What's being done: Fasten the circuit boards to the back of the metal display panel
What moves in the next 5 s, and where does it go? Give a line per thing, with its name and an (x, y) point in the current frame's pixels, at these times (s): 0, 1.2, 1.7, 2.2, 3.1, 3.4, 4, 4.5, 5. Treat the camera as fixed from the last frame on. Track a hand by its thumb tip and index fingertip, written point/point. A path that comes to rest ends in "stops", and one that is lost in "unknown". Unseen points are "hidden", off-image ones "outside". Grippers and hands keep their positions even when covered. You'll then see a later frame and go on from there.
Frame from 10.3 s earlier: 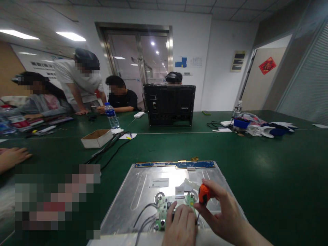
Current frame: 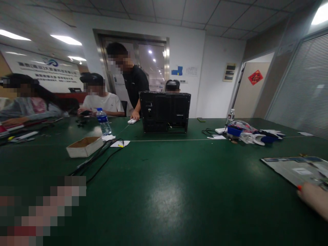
orange-handled screwdriver: (299, 188) hidden (275, 204) (237, 209) (224, 207) (205, 210) (205, 203) (202, 196) (165, 191)
metal display panel: (303, 174) hidden (215, 207) (176, 211) (171, 213) stops

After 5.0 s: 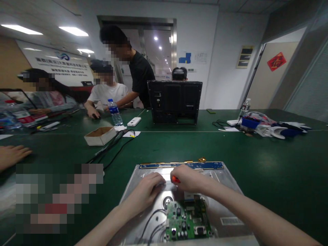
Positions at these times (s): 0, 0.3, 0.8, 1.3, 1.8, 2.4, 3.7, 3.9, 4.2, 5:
orange-handled screwdriver: (175, 180) (169, 185) (207, 195) (223, 192) (220, 211) (220, 216) (219, 212) stops
green circuit board: (188, 219) (188, 219) (188, 219) (188, 219) (188, 219) (188, 212) (189, 220) stops
left hand: (160, 186)/(165, 189) (156, 185)/(160, 187) (155, 223)/(158, 224) (161, 207)/(161, 211) (161, 190)/(164, 193) (166, 203)/(171, 206) outside/(168, 211) (164, 245)/(170, 212) (161, 243)/(171, 208) (164, 244)/(171, 208)
right hand: (178, 183)/(175, 187) (170, 188)/(167, 190) (204, 188)/(196, 189) (221, 185)/(211, 187) (218, 209)/(204, 205) (208, 216)/(199, 204) (213, 241)/(201, 203) (214, 240)/(202, 204) stops

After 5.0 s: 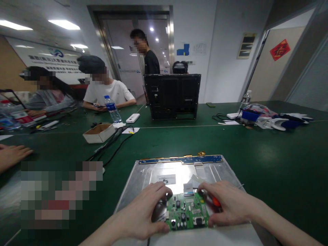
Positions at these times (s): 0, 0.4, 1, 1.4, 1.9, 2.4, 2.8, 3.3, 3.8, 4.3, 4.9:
orange-handled screwdriver: (216, 202) (216, 202) (214, 200) (215, 200) (257, 171) (227, 176) (225, 175) (223, 177) (221, 177) stops
left hand: (165, 234)/(171, 200) (157, 184)/(159, 181) (160, 186)/(162, 191) (160, 189)/(162, 193) (160, 191)/(161, 193) (163, 190)/(164, 194) (163, 191)/(164, 195) (164, 193)/(165, 197) (167, 193)/(168, 198) stops
right hand: (211, 227)/(200, 195) (211, 224)/(200, 195) (209, 220)/(198, 194) (209, 221)/(198, 195) (238, 161)/(231, 157) (222, 159)/(216, 169) (221, 158)/(216, 168) (220, 160)/(214, 170) stops

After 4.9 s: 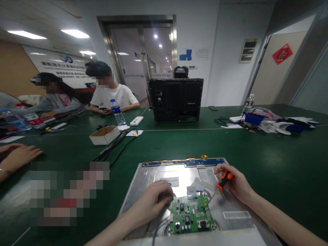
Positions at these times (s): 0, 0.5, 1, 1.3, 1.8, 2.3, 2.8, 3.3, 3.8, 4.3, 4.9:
orange-handled screwdriver: (223, 181) (223, 181) (218, 171) (215, 163) (181, 162) (175, 170) (174, 170) (174, 170) (173, 170) (173, 173) (172, 173)
right hand: (222, 163)/(217, 175) (222, 163)/(217, 174) (223, 159)/(218, 169) (210, 166)/(211, 164) (174, 168)/(178, 150) (171, 178)/(170, 159) (170, 179)/(170, 159) (168, 180)/(169, 160) (169, 182)/(168, 160) (173, 182)/(166, 165) (175, 179)/(166, 166)

